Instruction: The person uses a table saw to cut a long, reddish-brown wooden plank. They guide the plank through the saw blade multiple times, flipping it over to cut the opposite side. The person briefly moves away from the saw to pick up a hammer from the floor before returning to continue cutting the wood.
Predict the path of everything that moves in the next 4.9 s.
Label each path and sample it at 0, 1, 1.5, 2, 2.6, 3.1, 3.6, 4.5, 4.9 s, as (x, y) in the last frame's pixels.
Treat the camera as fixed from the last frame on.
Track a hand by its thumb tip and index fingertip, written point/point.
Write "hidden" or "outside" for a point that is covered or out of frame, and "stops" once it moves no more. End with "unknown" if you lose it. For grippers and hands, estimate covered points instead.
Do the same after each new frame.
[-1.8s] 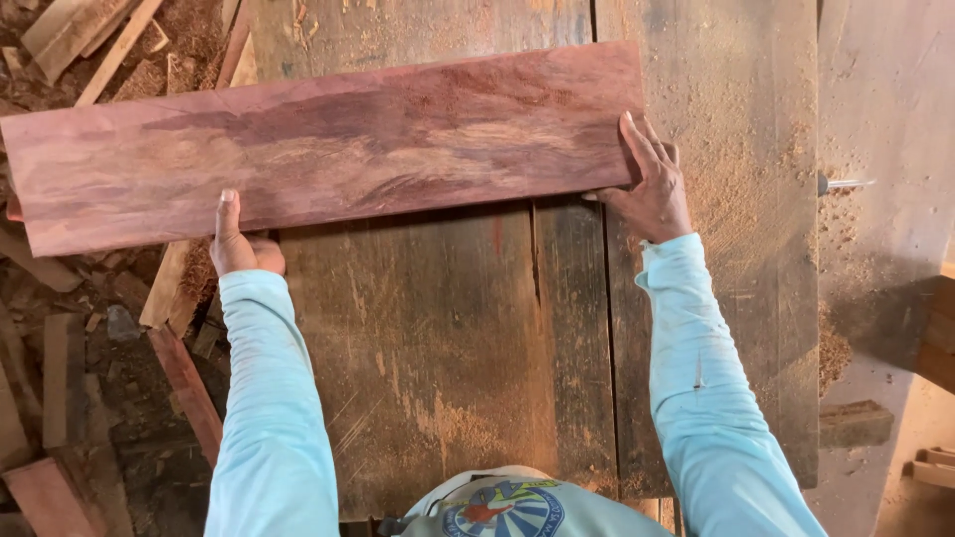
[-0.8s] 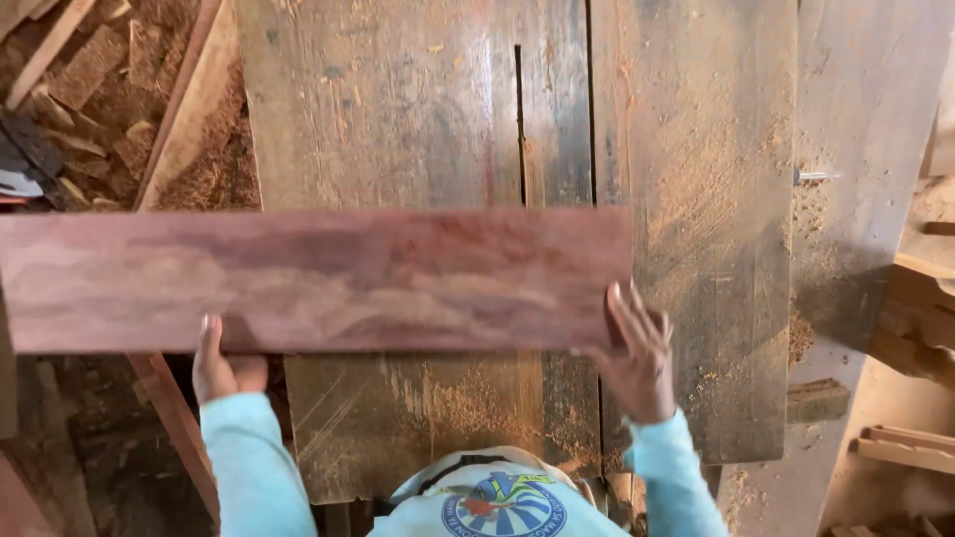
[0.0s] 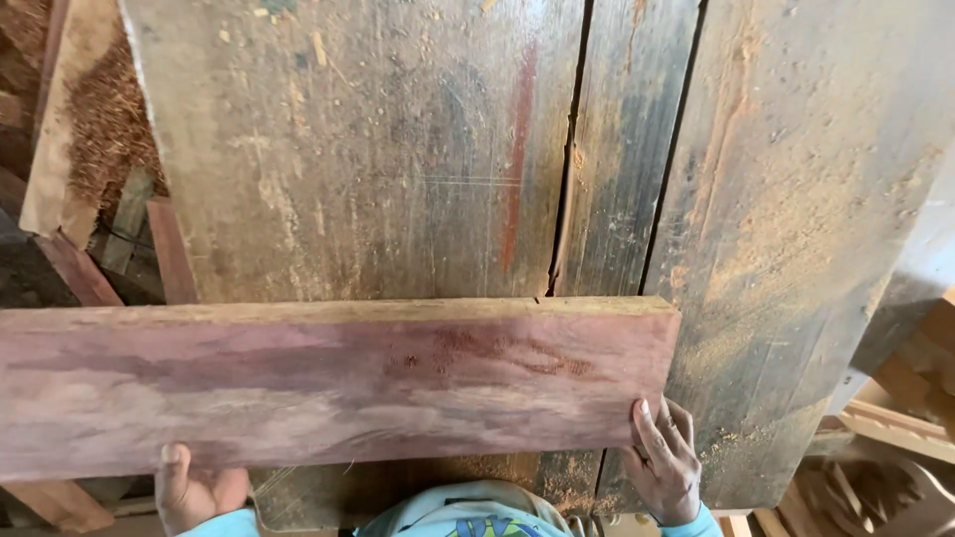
long reddish-brown wooden plank: (291, 388) (291, 357) (283, 319) (277, 282) (276, 264) (274, 247) (271, 211) (267, 168) (263, 151)
left hand: (177, 448)/(178, 406) (184, 410)/(176, 373) (177, 366)/(180, 349) (174, 330)/(173, 303) (171, 309)/(178, 288) (166, 294)/(172, 271) (162, 258)/(168, 237) (146, 220)/(156, 201) (137, 205)/(151, 191)
right hand: (624, 436)/(641, 399) (627, 423)/(646, 380) (633, 389)/(650, 341) (635, 363)/(658, 313) (634, 348)/(662, 293) (638, 334)/(667, 274) (642, 303)/(678, 243) (646, 270)/(687, 207) (648, 254)/(689, 186)

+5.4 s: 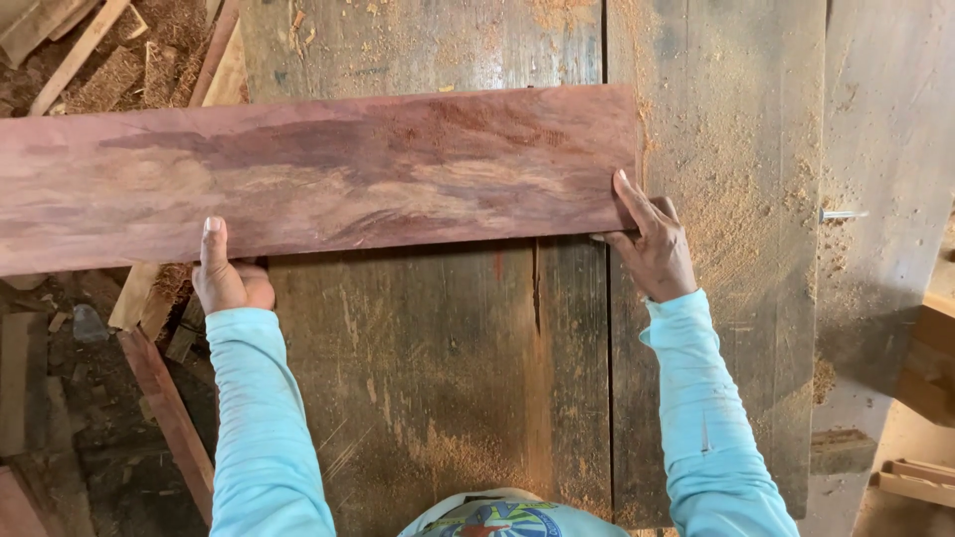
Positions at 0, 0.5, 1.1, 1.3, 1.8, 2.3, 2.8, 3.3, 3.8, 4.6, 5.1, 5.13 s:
long reddish-brown wooden plank: (309, 176) (295, 138) (306, 333) (307, 354) (320, 370) (318, 364) (314, 354) (296, 327) (293, 315) (291, 307) (289, 296) (289, 295)
left hand: (211, 223)/(214, 215) (202, 189)/(207, 182) (204, 375)/(210, 360) (212, 401)/(198, 381) (211, 421)/(217, 400) (207, 414)/(200, 396) (209, 406)/(212, 393) (201, 361)/(205, 343) (201, 343)/(213, 327) (199, 332)/(209, 319) (200, 321)/(207, 310) (201, 321)/(207, 309)
right hand: (603, 237)/(622, 172) (598, 182)/(616, 109) (582, 401)/(603, 356) (581, 417)/(604, 370) (585, 377)/(617, 351) (582, 377)/(613, 352) (584, 354)/(614, 333) (584, 323)/(617, 309) (589, 308)/(624, 295) (594, 297)/(627, 284) (596, 291)/(629, 277) (595, 290)/(629, 276)

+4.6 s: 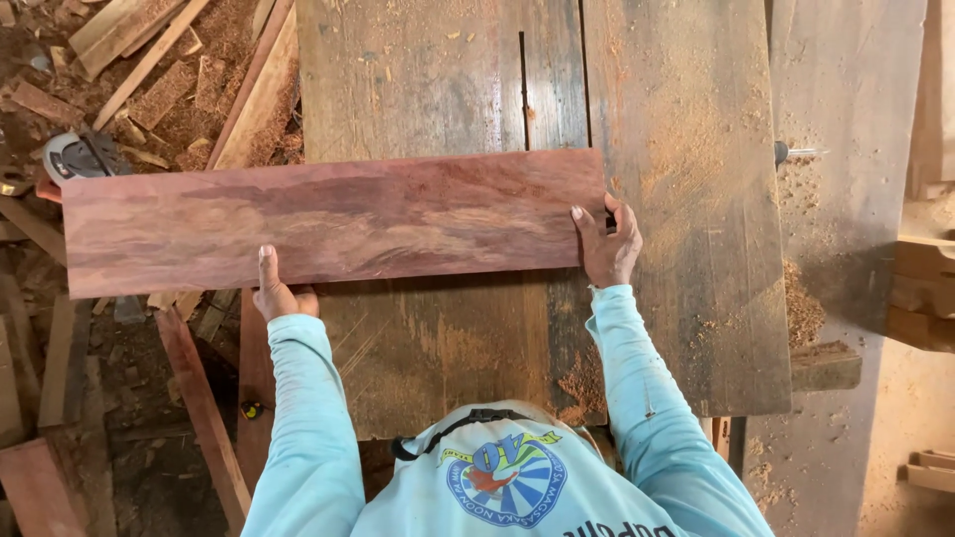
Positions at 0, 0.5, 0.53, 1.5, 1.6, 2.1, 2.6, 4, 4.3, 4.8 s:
long reddish-brown wooden plank: (337, 222) (336, 214) (336, 213) (332, 196) (333, 194) (330, 189) (325, 178) (320, 149) (318, 133) (323, 108)
left hand: (267, 246)/(269, 247) (267, 237)/(268, 239) (268, 237)/(268, 238) (265, 221)/(261, 237) (265, 219)/(262, 234) (262, 215)/(264, 221) (257, 204)/(254, 217) (251, 180)/(248, 178) (247, 164)/(246, 160) (246, 144)/(244, 145)
right hand: (578, 209)/(606, 200) (579, 205)/(608, 195) (579, 204)/(608, 194) (582, 184)/(611, 173) (581, 181)/(611, 172) (581, 173)/(611, 163) (583, 166)/(612, 154) (581, 127)/(611, 119) (580, 106)/(610, 97) (574, 64)/(598, 58)

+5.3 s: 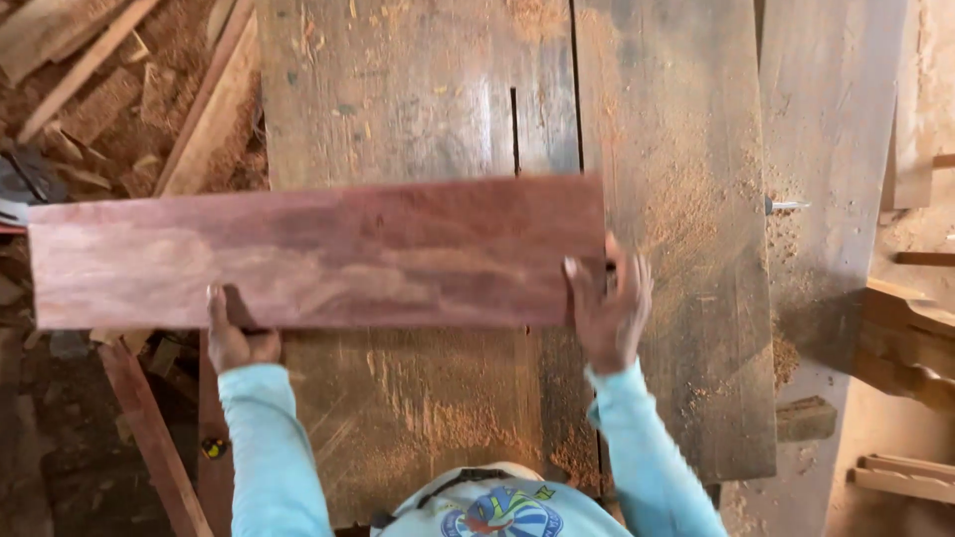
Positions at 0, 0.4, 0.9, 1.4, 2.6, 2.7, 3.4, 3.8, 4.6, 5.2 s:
long reddish-brown wooden plank: (316, 257) (303, 327) (307, 331) (314, 330) (317, 315) (317, 315) (319, 301) (307, 302) (274, 292) (276, 273)
left hand: (211, 289)/(218, 276) (211, 368)/(221, 348) (212, 387)/(219, 368) (226, 378)/(217, 371) (230, 359)/(218, 348) (228, 360)/(217, 351) (225, 345)/(211, 335) (209, 355)/(212, 338) (192, 332)/(206, 312) (197, 310)/(199, 300)
right hand: (569, 257)/(605, 239) (576, 321)/(590, 308) (574, 325)/(585, 313) (571, 324)/(584, 312) (576, 315)/(587, 306) (575, 315)/(587, 304) (578, 307)/(590, 297) (575, 296)/(588, 285) (577, 273)/(588, 261) (575, 252)/(585, 243)

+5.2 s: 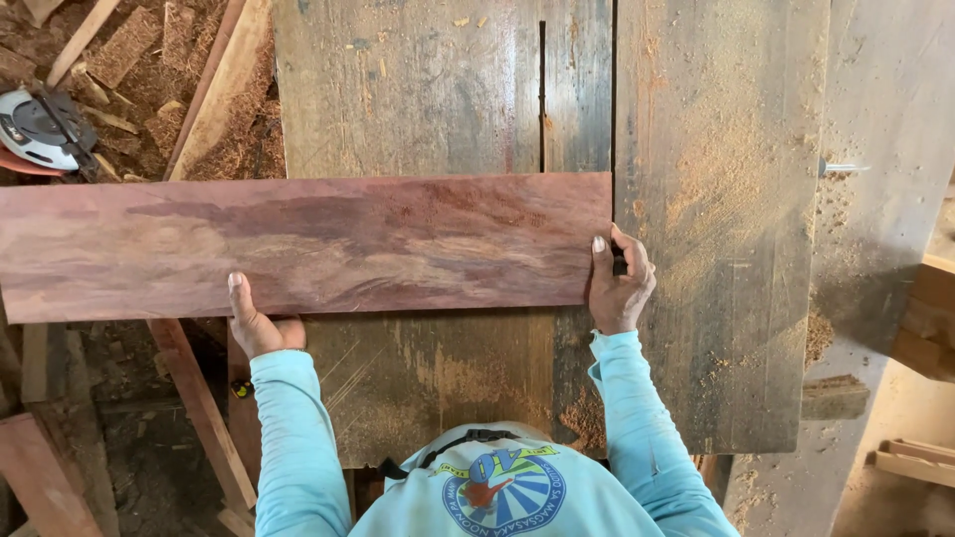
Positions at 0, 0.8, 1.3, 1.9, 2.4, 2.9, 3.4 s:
long reddish-brown wooden plank: (310, 246) (306, 218) (302, 191) (300, 161) (297, 137) (290, 94) (264, 33)
left hand: (237, 277)/(237, 268) (229, 251)/(235, 240) (226, 224)/(230, 217) (219, 196)/(224, 188) (214, 173)/(217, 163) (201, 133)/(202, 123) (175, 79)/(173, 69)
right hand: (599, 240)/(610, 232) (599, 213)/(609, 204) (600, 183)/(611, 175) (600, 151)/(611, 145) (599, 126)/(610, 119) (601, 75)/(611, 69) outside

